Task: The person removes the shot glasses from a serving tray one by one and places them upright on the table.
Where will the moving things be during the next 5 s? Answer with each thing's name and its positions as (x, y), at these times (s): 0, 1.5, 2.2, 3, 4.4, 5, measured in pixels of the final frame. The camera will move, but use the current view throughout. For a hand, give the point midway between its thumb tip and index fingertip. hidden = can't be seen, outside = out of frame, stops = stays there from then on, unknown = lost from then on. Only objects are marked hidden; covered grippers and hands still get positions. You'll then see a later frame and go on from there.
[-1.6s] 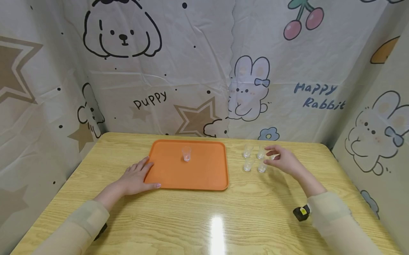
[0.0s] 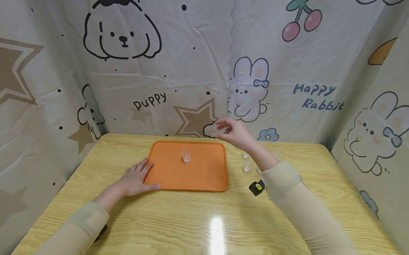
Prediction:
clear shot glass: (187, 156) (187, 156) (190, 155) (210, 142) (278, 150) (279, 164)
right hand: (214, 130) (186, 151) (189, 150) (209, 137) (276, 144) (277, 159)

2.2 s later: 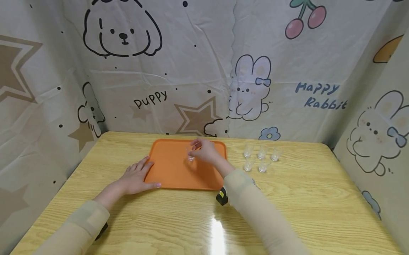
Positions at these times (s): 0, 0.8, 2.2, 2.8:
clear shot glass: (191, 154) (211, 142) (280, 150) (280, 164)
right hand: (190, 149) (210, 136) (278, 144) (279, 158)

